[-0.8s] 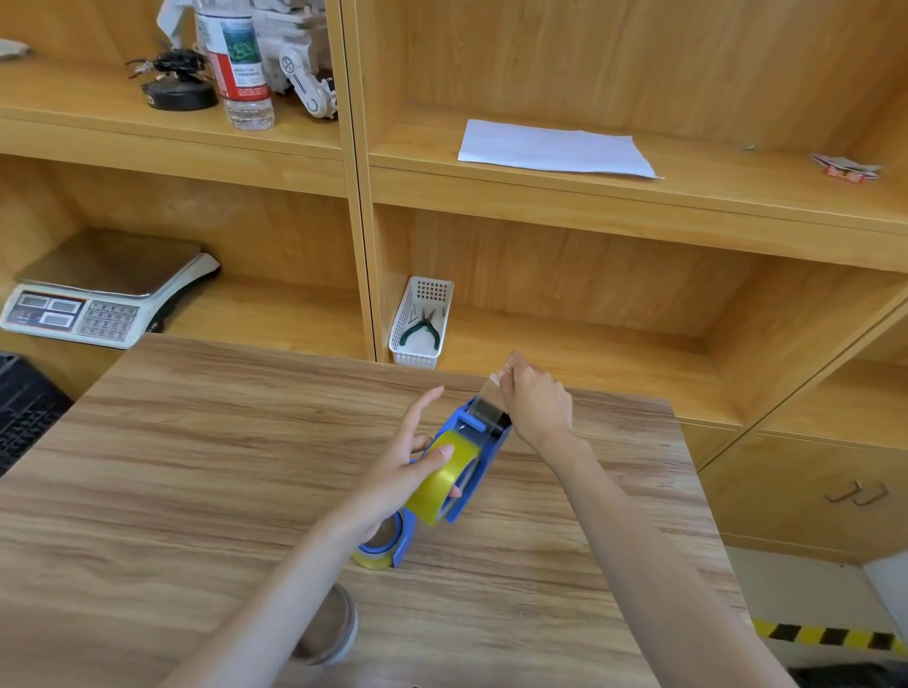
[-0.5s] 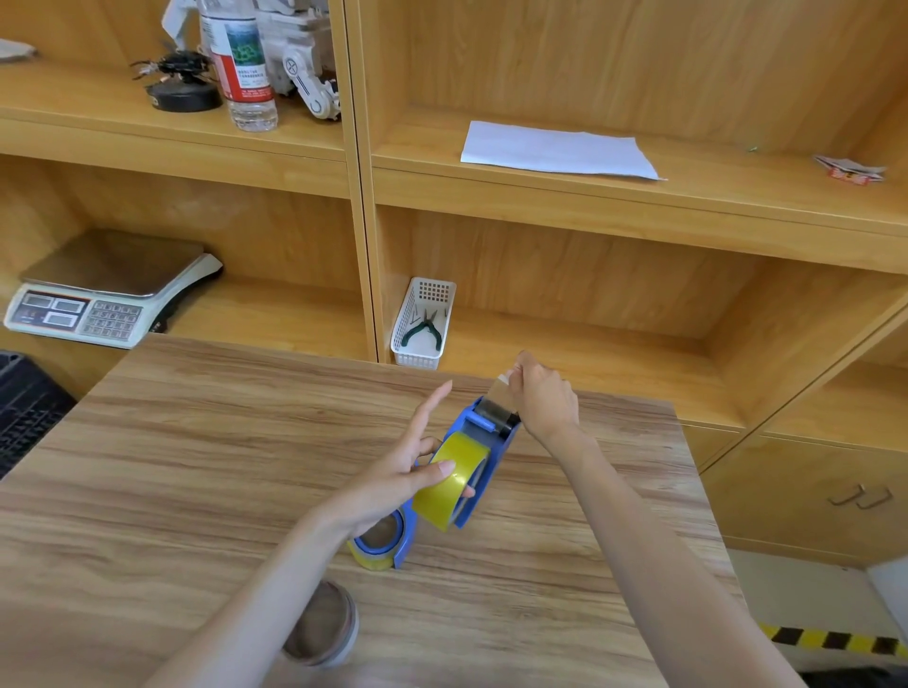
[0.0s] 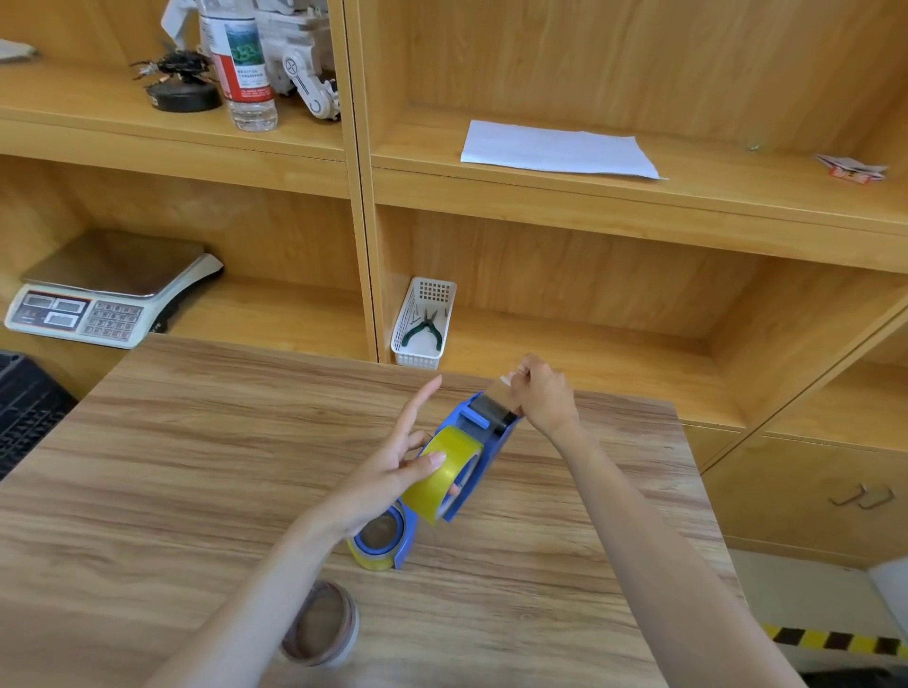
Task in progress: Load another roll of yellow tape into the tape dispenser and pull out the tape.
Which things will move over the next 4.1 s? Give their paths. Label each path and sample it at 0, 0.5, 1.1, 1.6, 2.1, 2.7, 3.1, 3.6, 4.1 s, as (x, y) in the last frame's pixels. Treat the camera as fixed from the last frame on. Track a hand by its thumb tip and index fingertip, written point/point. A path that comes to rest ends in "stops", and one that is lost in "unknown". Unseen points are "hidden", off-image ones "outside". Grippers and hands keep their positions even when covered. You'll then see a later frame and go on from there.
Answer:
blue tape dispenser with yellow tape roll: (457, 458) (466, 466) (465, 469) (481, 493) (483, 532) (481, 537) (476, 530) (471, 531) (465, 534)
left hand: (457, 451)/(441, 378) (455, 465)/(451, 395) (460, 445)/(445, 430) (471, 469)/(459, 465) (476, 508)/(463, 503) (470, 511)/(459, 507) (453, 532)/(453, 493) (463, 526)/(455, 499) (413, 494)/(432, 475)
right hand: (519, 375)/(521, 387) (490, 424)/(473, 436) (486, 424)/(467, 439) (519, 440)/(507, 438) (496, 482)/(504, 478) (477, 525)/(497, 485) (476, 516)/(494, 475) (471, 524)/(476, 503) (467, 516)/(490, 512)

